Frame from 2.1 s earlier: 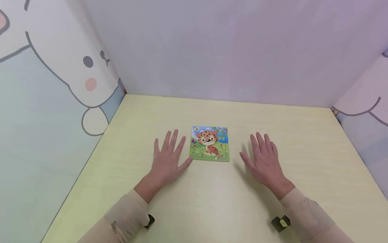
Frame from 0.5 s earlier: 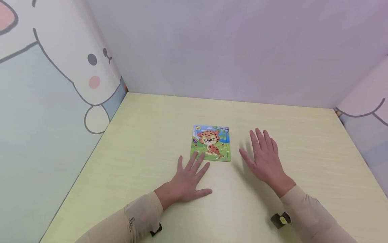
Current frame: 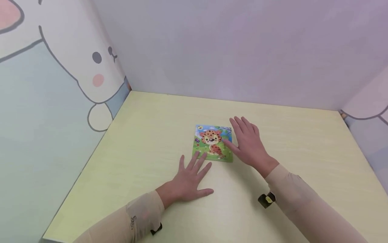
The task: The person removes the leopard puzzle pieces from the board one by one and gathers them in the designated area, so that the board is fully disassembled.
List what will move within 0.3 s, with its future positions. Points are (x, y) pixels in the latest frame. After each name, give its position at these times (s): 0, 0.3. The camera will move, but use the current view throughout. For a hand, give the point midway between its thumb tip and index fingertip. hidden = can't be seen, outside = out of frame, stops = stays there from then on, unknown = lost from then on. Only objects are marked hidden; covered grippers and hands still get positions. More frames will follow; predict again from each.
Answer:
right hand: (229, 131) (219, 130)

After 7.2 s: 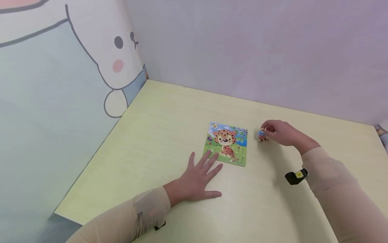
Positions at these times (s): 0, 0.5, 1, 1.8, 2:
right hand: (264, 132) (266, 133) (266, 131) (261, 129) (255, 128)

